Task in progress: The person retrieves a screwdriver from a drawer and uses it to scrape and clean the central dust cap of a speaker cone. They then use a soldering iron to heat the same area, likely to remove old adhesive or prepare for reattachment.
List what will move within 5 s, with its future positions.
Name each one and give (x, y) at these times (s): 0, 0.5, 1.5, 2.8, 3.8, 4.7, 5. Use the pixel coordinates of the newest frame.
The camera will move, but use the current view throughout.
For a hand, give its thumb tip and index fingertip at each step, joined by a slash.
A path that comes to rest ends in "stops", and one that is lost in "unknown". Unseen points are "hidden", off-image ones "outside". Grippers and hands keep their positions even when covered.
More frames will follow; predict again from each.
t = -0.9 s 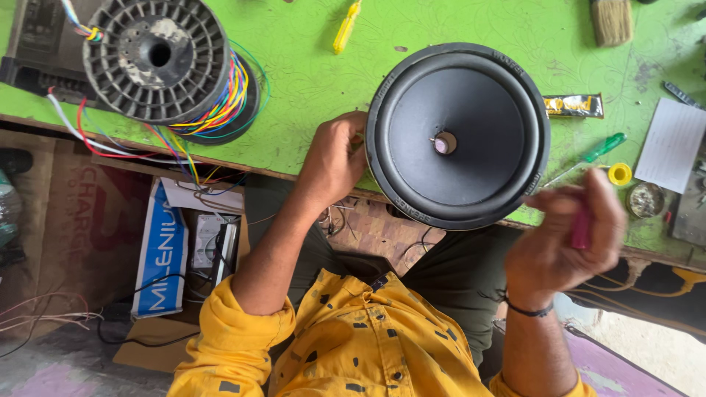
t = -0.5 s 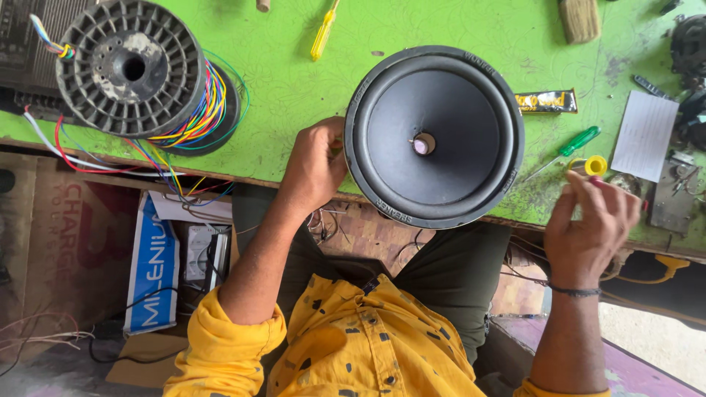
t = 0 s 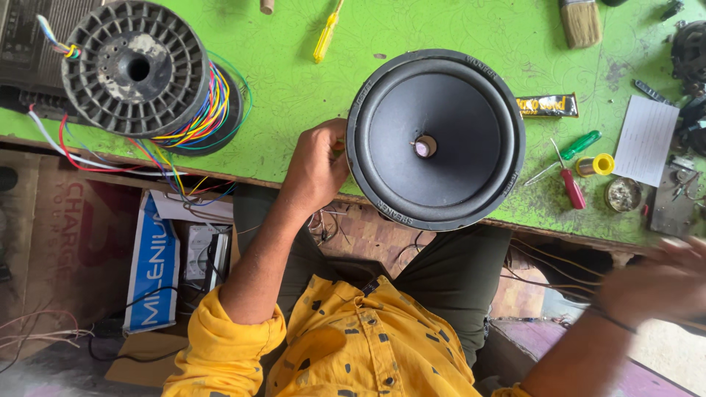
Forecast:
right hand: (676, 242)/(681, 235) outside/(701, 269) outside (635, 247)/(663, 252) (632, 257)/(657, 264) (632, 256)/(657, 263) (638, 259)/(665, 265)

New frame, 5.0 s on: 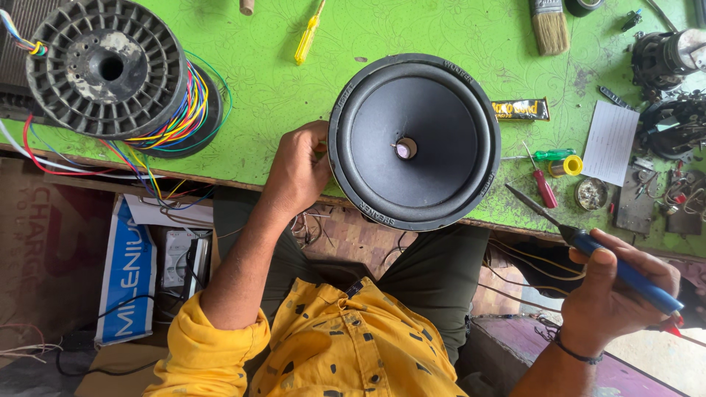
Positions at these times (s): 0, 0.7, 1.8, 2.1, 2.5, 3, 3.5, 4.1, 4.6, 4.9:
blue-handled soldering iron: (593, 248) (596, 247) (519, 198) (511, 191) (510, 193) (516, 200) (502, 203) (503, 199) stops
right hand: (605, 254)/(629, 259) (606, 251)/(632, 256) (543, 208)/(556, 199) (532, 201)/(546, 192) (536, 200)/(554, 193) (536, 212)/(557, 205) (515, 211)/(535, 207) (523, 209)/(541, 201) (534, 207)/(553, 198) (530, 203)/(544, 198)

